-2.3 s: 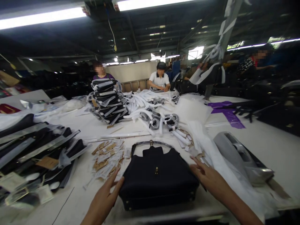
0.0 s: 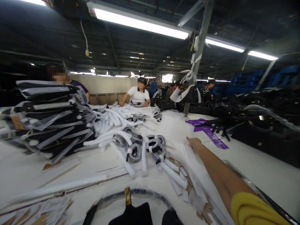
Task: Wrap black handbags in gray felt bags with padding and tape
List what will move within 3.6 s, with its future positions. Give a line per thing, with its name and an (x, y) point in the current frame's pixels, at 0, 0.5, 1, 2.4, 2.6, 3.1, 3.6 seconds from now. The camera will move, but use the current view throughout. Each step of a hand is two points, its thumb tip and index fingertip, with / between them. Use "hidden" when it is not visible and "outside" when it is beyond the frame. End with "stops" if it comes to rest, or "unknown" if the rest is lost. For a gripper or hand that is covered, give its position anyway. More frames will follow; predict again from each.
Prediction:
gray felt sheet: hidden (177, 127) outside outside outside outside outside

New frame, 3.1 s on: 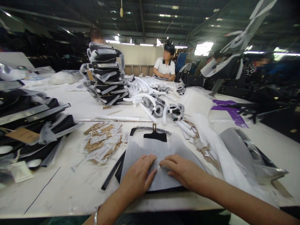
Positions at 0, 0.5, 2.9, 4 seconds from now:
gray felt sheet: (157, 162) (157, 164) (157, 150) (157, 166)
right hand: (170, 173)/(159, 166) (170, 174)/(159, 172) (168, 140)/(164, 142) (168, 166)/(162, 149)

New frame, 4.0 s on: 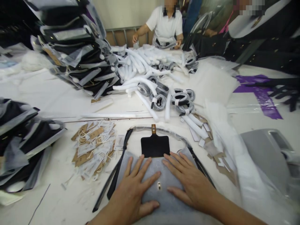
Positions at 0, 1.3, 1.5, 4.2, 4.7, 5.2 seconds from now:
white rectangular foam pad: (101, 107) (101, 107) (101, 107) (101, 107) (97, 112) (142, 125)
left hand: (155, 206)/(161, 174) (157, 215)/(155, 182) (157, 216)/(157, 194) unknown
right hand: (170, 188)/(163, 163) (169, 194)/(157, 195) (169, 194)/(157, 194) (136, 107)/(131, 102) (101, 108)/(101, 104) (156, 132)/(141, 127)

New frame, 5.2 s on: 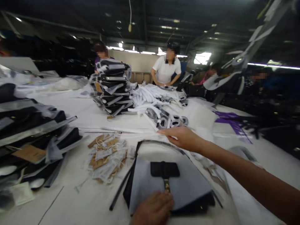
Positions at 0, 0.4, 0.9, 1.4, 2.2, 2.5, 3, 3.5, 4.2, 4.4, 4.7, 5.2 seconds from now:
black handbag: (166, 182) (166, 182) (166, 182) (166, 182) (166, 182) (166, 182) (168, 190) (169, 191) (166, 190) (168, 190) (168, 193) (164, 194)
gray felt sheet: (166, 184) (166, 184) (166, 184) (166, 184) (166, 184) (166, 184) (167, 188) (168, 189) (165, 190) (167, 189) (167, 191) (163, 192)
white rectangular foam pad: (157, 134) (160, 197) (164, 195) (168, 195) (172, 194) (172, 195) (177, 196) (175, 196) (173, 195) (174, 193) (177, 197) (177, 199)
white foam tube: (192, 148) (192, 148) (192, 148) (192, 148) (187, 142) (197, 146) outside outside hidden hidden hidden (200, 210)
right hand: (168, 137)/(158, 133) (192, 203)/(173, 193) (188, 205)/(171, 195) (187, 208)/(171, 195) (190, 149)/(189, 142) (211, 154)/(206, 153) outside (206, 224)/(198, 220) (204, 208)/(193, 198) (205, 210)/(194, 200) (216, 219)/(207, 207) (213, 218)/(206, 205)

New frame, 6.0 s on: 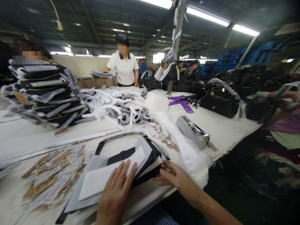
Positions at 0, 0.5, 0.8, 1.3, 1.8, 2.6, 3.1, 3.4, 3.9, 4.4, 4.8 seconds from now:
black handbag: (121, 175) (121, 174) (115, 172) (114, 169) (121, 171) (127, 174) stops
gray felt sheet: (115, 174) (114, 172) (107, 171) (105, 169) (117, 170) (126, 174) stops
white rectangular foam pad: (113, 174) (112, 174) (106, 172) (103, 170) (114, 170) (121, 180) stops
white foam tube: (151, 167) (109, 208) (109, 208) (109, 208) (109, 208) (109, 208) (109, 208) (109, 208) (109, 208) (109, 208) hidden
strip of clear tape: hidden (183, 132) (169, 138) hidden hidden (137, 142) (132, 161) (128, 168) (130, 162) (136, 150) (137, 146)
left hand: (129, 182)/(135, 166) (124, 181)/(135, 165) (122, 177)/(126, 160) (120, 174)/(122, 158) (129, 178)/(136, 164) (136, 187)/(143, 174) (136, 187)/(142, 174) (134, 187)/(141, 173) (137, 186)/(142, 174) (137, 185)/(141, 173) (137, 182)/(142, 171)
right hand: (163, 169)/(157, 162) (182, 142)/(179, 142) (171, 156)/(167, 156) (149, 181)/(145, 160) unknown

